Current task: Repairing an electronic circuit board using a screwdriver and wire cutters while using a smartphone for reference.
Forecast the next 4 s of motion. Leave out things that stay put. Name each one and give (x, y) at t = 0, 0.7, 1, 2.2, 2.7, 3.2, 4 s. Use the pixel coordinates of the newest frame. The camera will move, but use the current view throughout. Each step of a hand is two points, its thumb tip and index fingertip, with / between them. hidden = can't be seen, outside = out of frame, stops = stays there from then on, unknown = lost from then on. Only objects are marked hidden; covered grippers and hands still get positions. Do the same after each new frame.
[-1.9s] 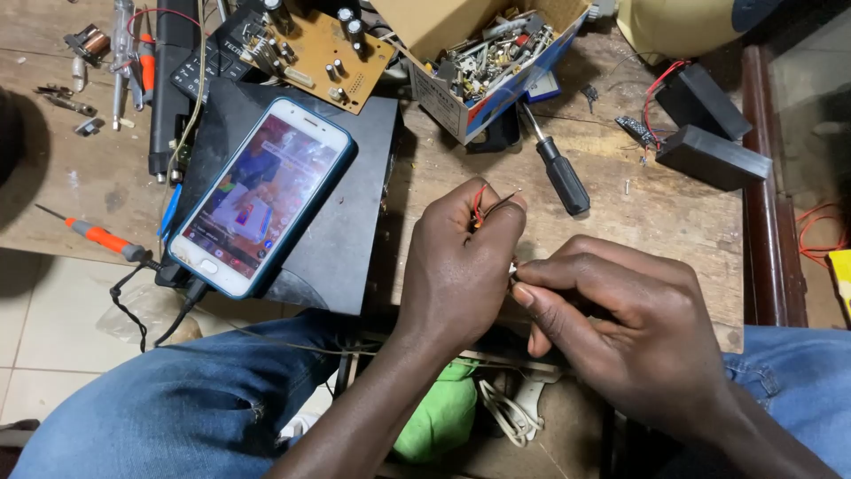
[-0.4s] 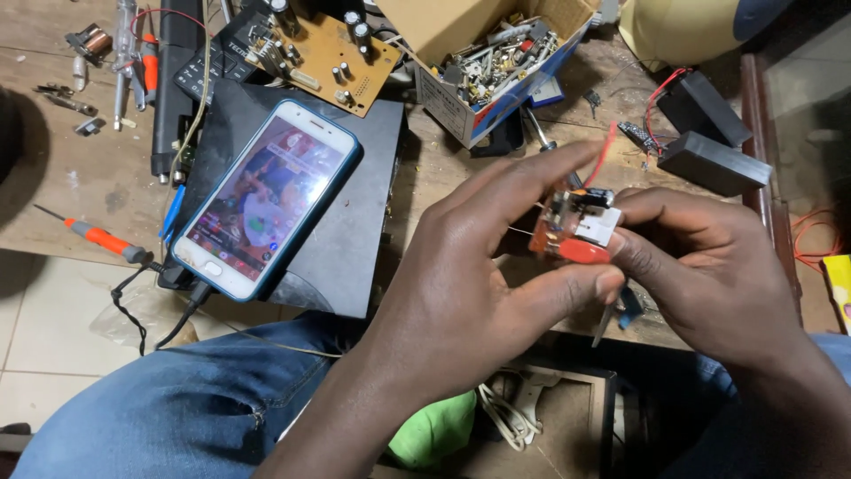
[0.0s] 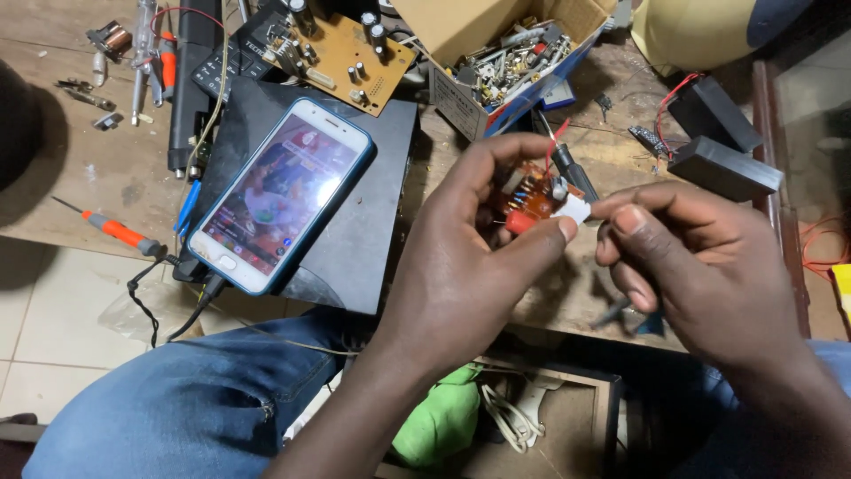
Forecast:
small brown circuit board with red capacitor: (537, 202) (556, 230) (558, 218) (562, 212) (561, 212) (563, 207) (554, 224)
metal cutters with blue handle: (636, 309) (648, 269) (651, 268) (652, 264) stops
white smartphone in blue case: (279, 194) (279, 194) (295, 186) (253, 176) (238, 181) (246, 174) (248, 171)
left hand: (567, 224)/(553, 152) (323, 147)/(244, 103) (320, 260)/(244, 172) (278, 134)/(168, 216) (168, 37)/(202, 207) (212, 134)/(196, 208) (196, 141)/(209, 171)
right hand: (622, 215)/(591, 214) (589, 246)/(590, 248) (590, 240)/(591, 242) (590, 232)/(593, 227) (590, 230)/(596, 227) (590, 224)/(595, 226) (569, 246)/(580, 229)

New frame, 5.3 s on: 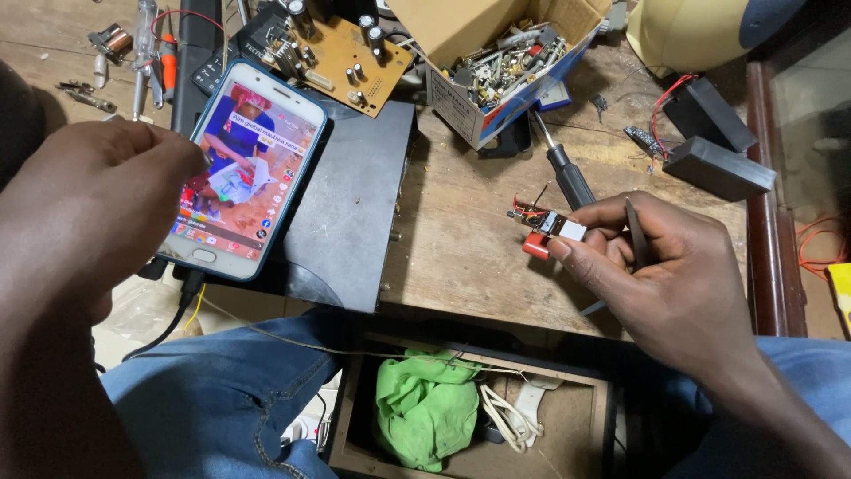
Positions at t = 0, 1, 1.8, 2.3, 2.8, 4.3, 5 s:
left hand: (195, 144)/(212, 175) (195, 151)/(217, 194) (193, 155)/(216, 192) (188, 155)/(212, 193) (189, 149)/(206, 181) stops

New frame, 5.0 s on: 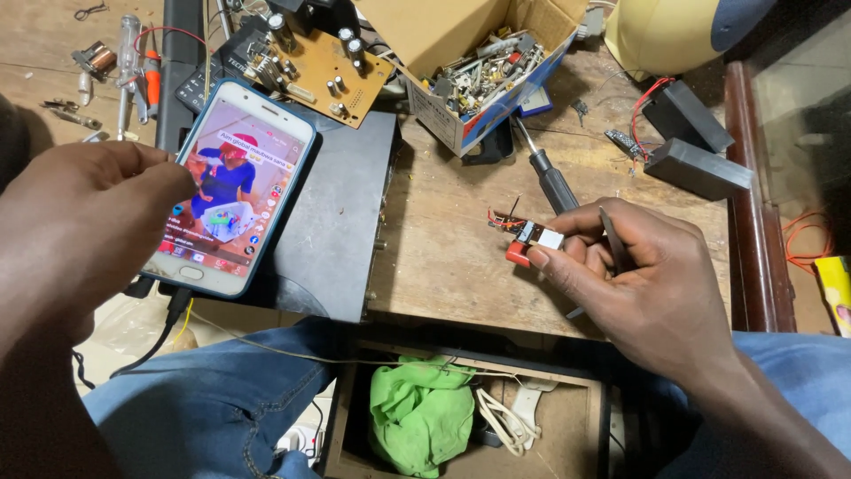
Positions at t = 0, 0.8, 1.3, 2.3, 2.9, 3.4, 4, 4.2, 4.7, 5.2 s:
left hand: (186, 163)/(194, 198) (210, 130)/(199, 205) (195, 173)/(191, 183) (205, 147)/(200, 203) (189, 152)/(202, 188) (180, 147)/(198, 185) (176, 156)/(191, 179) (174, 155)/(194, 185) (200, 130)/(190, 200) (199, 218)/(179, 160)

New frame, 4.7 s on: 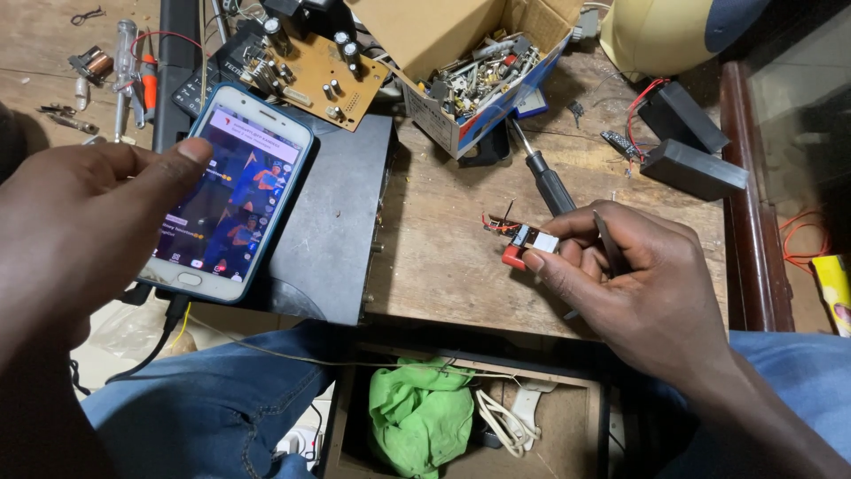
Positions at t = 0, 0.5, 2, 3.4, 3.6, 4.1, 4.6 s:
white smartphone in blue case: (230, 193) (229, 196) (235, 197) (244, 202) stops
left hand: (198, 135)/(188, 205) (197, 223)/(177, 165) (217, 187)/(208, 185) (217, 135)/(148, 215) (221, 147)/(156, 218) (252, 136)/(223, 217) (253, 158)/(186, 228)

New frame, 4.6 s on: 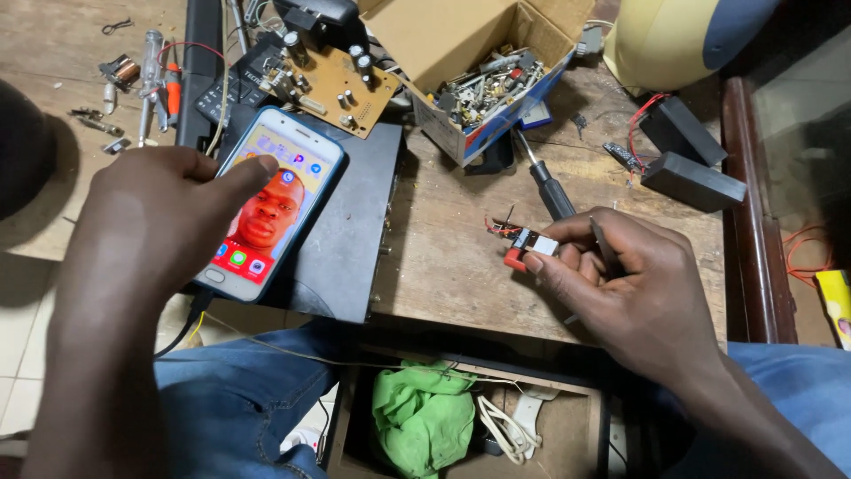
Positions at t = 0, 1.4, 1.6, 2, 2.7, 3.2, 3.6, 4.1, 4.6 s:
small brown circuit board with red capacitor: (524, 245) (527, 235) (532, 241) (501, 228) (496, 238) (499, 239) (522, 235) stops
metal cutters with blue handle: (608, 262) (617, 260) (618, 306) (626, 302) (596, 264) (599, 264) (610, 275) stops
white smartphone in blue case: (263, 205) (279, 222) stops
left hand: (268, 163)/(204, 228) (331, 172)/(210, 159) (469, 186)/(428, 177) (500, 228)/(508, 198) (546, 223)/(534, 238) (547, 220)/(528, 242) (328, 191)/(347, 169) (340, 168)/(344, 181) (382, 198)/(376, 223)
right hand: (532, 261)/(542, 247) (548, 247)/(552, 241) (567, 243)/(557, 253) (629, 236)/(577, 202) (543, 253)/(534, 244) (544, 254)/(540, 259) (560, 231)/(552, 239) stops

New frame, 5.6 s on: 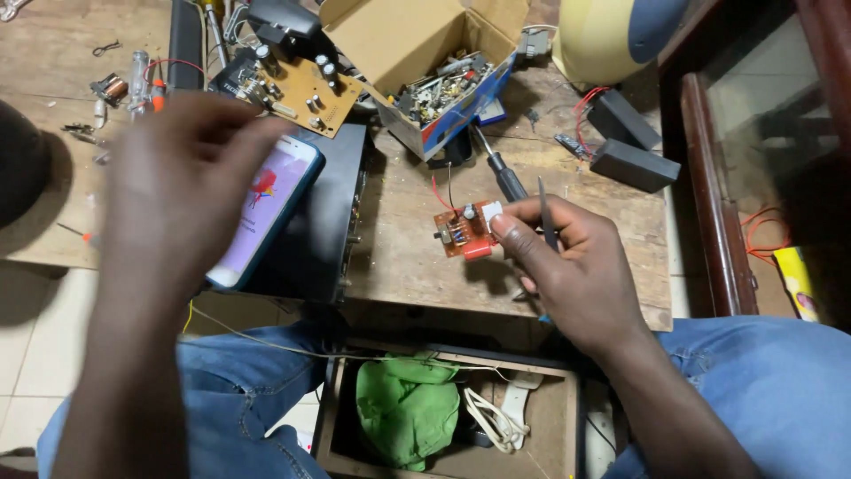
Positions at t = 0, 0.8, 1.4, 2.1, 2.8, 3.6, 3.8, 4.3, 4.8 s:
small brown circuit board with red capacitor: (467, 230) (482, 184) (485, 188) (482, 187) (465, 178) (479, 195) (486, 204) (486, 217) (485, 206)
metal cutters with blue handle: (548, 246) (567, 244) (553, 245) (567, 244) (550, 252) (521, 285) (529, 291) (529, 308) (509, 299)
left hand: (289, 124)/(270, 126) (447, 190)/(456, 166) (472, 211)/(460, 148) (465, 198)/(450, 176) (449, 192)/(440, 153) (464, 197)/(474, 152) (471, 214)/(483, 161) (469, 214)/(479, 181) (461, 199)/(481, 164)
right hand: (498, 225)/(495, 230) (494, 228)/(513, 197) (487, 222)/(504, 174) (503, 214)/(515, 203) (539, 197)/(512, 180) (509, 230)/(487, 219) (510, 235)/(509, 227) (508, 244)/(506, 238) (500, 236)/(489, 264)

